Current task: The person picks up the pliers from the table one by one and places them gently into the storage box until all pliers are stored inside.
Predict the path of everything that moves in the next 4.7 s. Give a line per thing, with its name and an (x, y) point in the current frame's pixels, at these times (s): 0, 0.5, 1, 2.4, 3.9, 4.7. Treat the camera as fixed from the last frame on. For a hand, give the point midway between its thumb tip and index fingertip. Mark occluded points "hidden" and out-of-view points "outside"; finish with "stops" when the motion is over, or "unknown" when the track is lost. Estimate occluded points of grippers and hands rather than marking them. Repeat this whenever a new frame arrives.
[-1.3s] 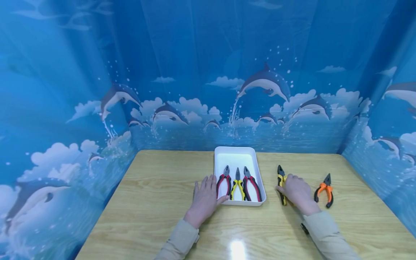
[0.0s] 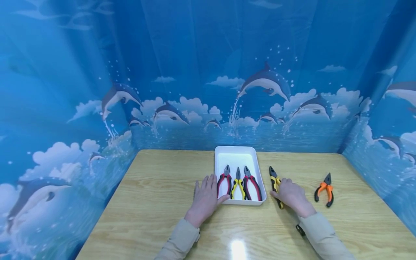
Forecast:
large yellow and black pliers: (276, 181) (276, 180) (275, 174) (259, 163) (235, 165) (227, 163)
right hand: (279, 191) (279, 188) (278, 185) (263, 174) (237, 175) (227, 175)

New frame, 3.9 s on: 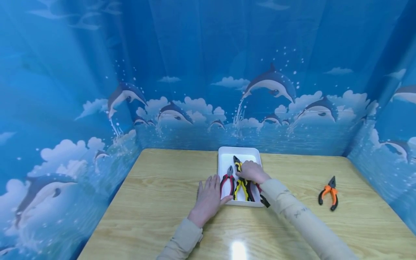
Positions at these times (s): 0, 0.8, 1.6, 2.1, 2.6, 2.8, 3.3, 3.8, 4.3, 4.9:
right hand: (240, 176) (231, 176) (233, 159) (241, 162) (249, 170) (253, 171) (262, 171) (275, 170) (303, 178) (327, 188)

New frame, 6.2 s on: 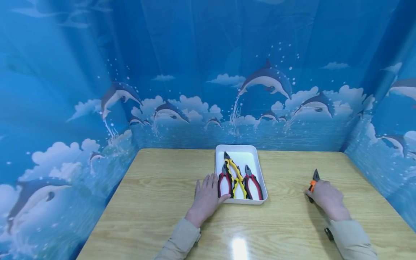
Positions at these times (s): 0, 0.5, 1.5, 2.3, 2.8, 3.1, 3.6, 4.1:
orange and black pliers: (314, 184) (308, 184) (289, 184) (285, 184) (284, 184) (285, 184) (284, 180) (284, 176)
right hand: (314, 192) (308, 192) (291, 191) (287, 191) (288, 194) (288, 192) (287, 187) (286, 183)

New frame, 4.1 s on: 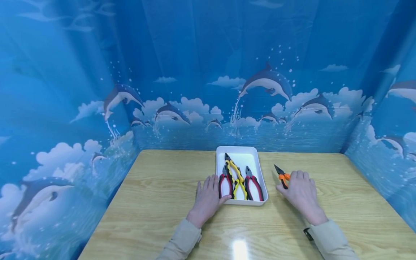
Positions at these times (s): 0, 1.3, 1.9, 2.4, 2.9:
orange and black pliers: (284, 177) (257, 161) (247, 160) (246, 160) (243, 160)
right hand: (286, 184) (258, 169) (249, 165) (248, 168) (244, 172)

